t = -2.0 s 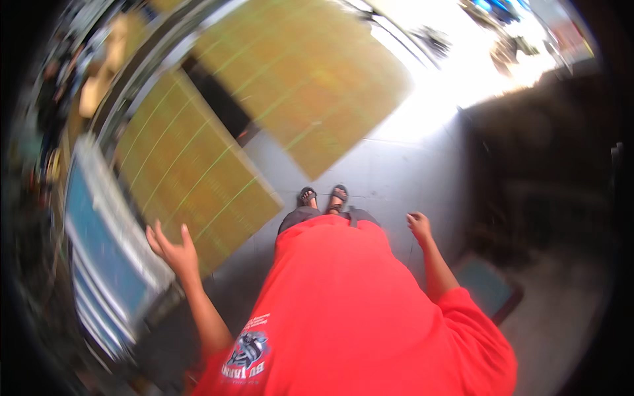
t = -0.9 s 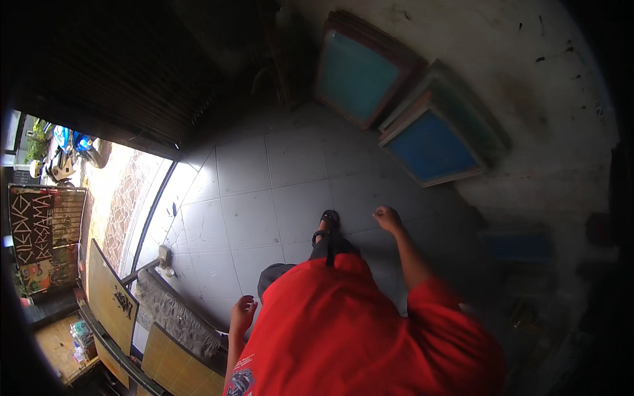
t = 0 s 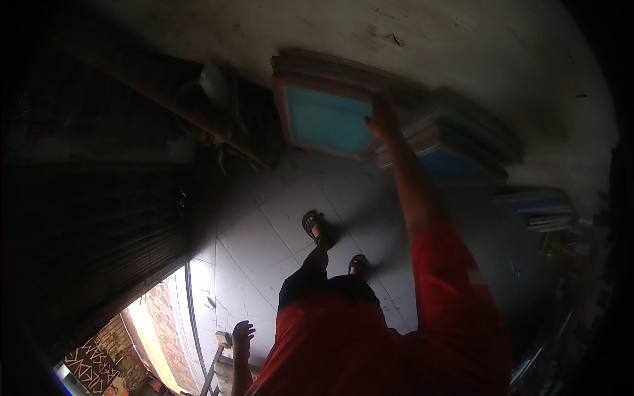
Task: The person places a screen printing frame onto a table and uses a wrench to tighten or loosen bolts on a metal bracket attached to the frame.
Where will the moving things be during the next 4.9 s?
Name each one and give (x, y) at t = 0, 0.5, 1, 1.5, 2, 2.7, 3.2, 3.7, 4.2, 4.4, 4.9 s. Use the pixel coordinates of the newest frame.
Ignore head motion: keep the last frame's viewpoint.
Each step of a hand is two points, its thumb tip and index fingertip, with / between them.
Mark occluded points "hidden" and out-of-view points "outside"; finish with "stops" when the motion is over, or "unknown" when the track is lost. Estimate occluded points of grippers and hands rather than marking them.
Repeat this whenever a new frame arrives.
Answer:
screen printing frame with teal mesh and metal bracket: (328, 119) (318, 133) (268, 252) outside outside outside outside stops
left hand: (245, 323)/(247, 320) (252, 327)/(255, 327) (334, 298)/(306, 279) (274, 381)/(272, 378) outside outside outside outside outside outside outside
right hand: (363, 118)/(374, 95) (360, 144)/(366, 130) (261, 242)/(269, 227) unknown

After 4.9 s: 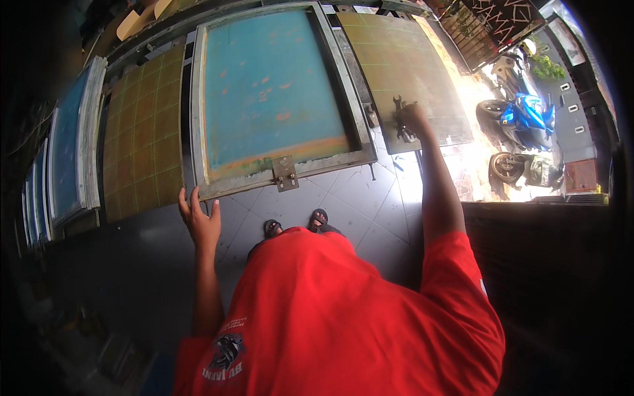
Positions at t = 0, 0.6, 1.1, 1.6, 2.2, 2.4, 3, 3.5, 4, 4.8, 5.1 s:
steel open-ended wrench: (408, 119) (405, 154) (327, 186) (312, 190) (319, 186) (315, 184) (297, 147) (290, 201) (285, 200) (276, 156) (284, 178)
left hand: (214, 203)/(196, 188) (217, 200)/(200, 184) (219, 203)/(201, 184) (221, 206)/(202, 184) (230, 199)/(209, 177) (236, 196)/(219, 175) stops
right hand: (396, 115)/(401, 116) (408, 151)/(407, 148) (335, 181)/(336, 183) (324, 194)/(321, 193) (325, 188)/(322, 187) (315, 190)/(317, 181) (302, 142)/(302, 141) (288, 208)/(289, 211) (280, 201)/(278, 202) (280, 162)/(286, 148) (281, 183)/(290, 179)

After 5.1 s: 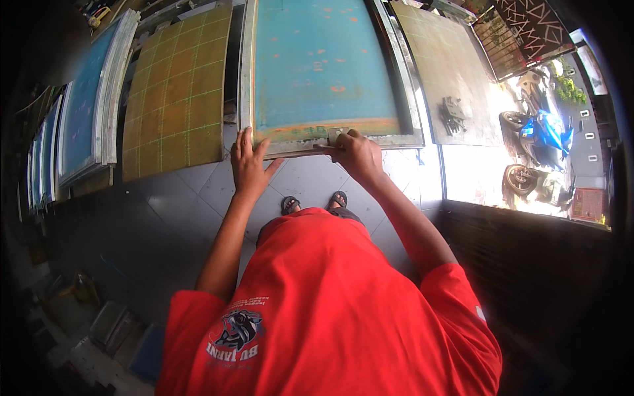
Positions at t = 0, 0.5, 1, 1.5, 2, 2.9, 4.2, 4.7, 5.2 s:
steel open-ended wrench: (335, 148) (345, 144) (347, 142) (349, 147) (370, 158) (364, 149) hidden hidden hidden
right hand: (331, 152)/(341, 150) (344, 149)/(343, 143) (346, 145)/(346, 141) (349, 148)/(350, 145) (369, 167)/(362, 168) (362, 154)/(369, 156) unknown

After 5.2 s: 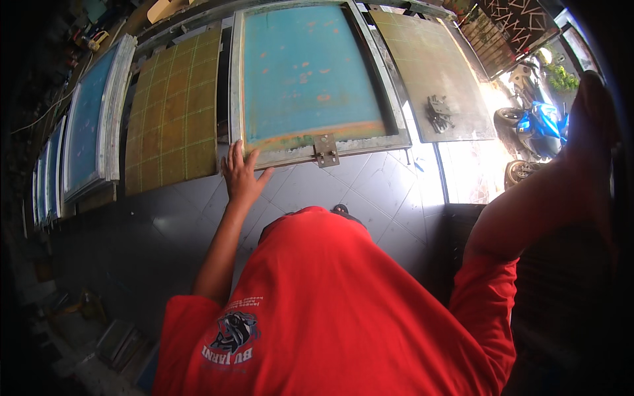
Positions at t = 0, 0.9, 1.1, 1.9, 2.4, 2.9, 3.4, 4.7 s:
steel open-ended wrench: hidden (329, 153) (329, 155) (342, 174) (403, 172) (472, 122) (343, 167) (342, 150)
left hand: (269, 169)/(255, 151) (319, 159)/(315, 154) (319, 159)/(318, 153) (323, 171)/(318, 144) (191, 143)/(186, 123) unknown

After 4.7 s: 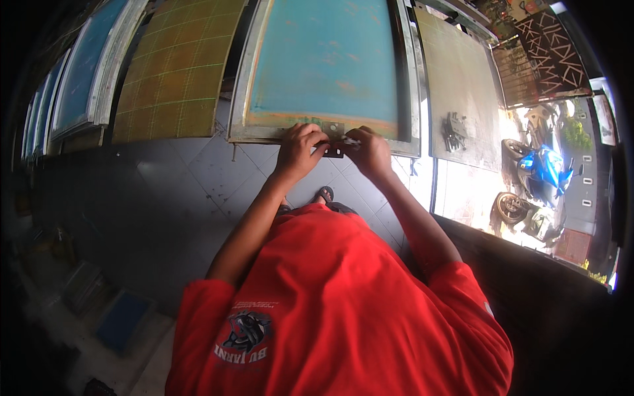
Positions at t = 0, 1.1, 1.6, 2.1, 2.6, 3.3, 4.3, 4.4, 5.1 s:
steel open-ended wrench: (348, 142) (335, 152) (344, 145) (343, 147) (365, 150) (349, 160) (349, 164) (348, 163) (346, 131)
left hand: (325, 146)/(323, 140) (317, 141)/(316, 133) (231, 141)/(228, 137) (237, 146)/(234, 145) (277, 171)/(266, 173) (329, 142)/(330, 140) (324, 145)/(326, 142) stops
right hand: (343, 145)/(349, 137) (343, 140)/(323, 133) (351, 146)/(339, 144) (351, 148)/(344, 145) (351, 153)/(363, 142) (348, 170)/(349, 152) (350, 175)/(351, 157) (346, 173)/(348, 155) (353, 123)/(343, 129)

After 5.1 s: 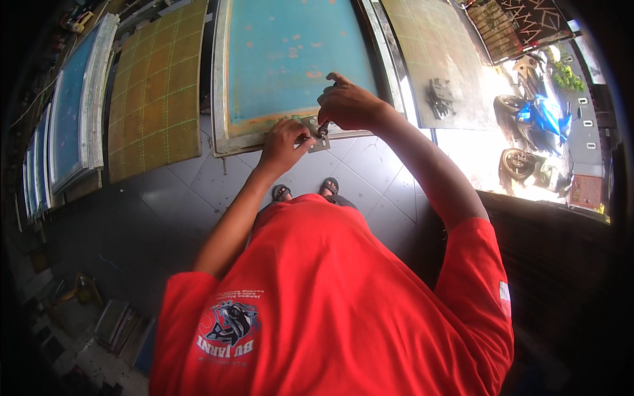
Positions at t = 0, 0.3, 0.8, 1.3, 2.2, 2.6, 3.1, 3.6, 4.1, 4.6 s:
steel open-ended wrench: (326, 121) (340, 132) (320, 152) (330, 129) (334, 158) (337, 153) (322, 116) (334, 154) (336, 135) (332, 101)
left hand: (311, 140)/(306, 137) (300, 137)/(296, 136) (264, 149)/(263, 150) (276, 146)/(274, 142) (318, 154)/(308, 120) (314, 154)/(306, 119) (316, 153)/(307, 119) (315, 153)/(307, 118) (313, 153)/(306, 118) (321, 154)/(311, 112)
right hand: (331, 112)/(323, 120) (342, 137)/(340, 121) (321, 158)/(320, 140) (323, 140)/(334, 133) (336, 168)/(338, 152) (335, 153)/(334, 145) (323, 111)/(328, 113) (338, 165)/(334, 148) (347, 141)/(334, 134) (319, 119)/(335, 107)

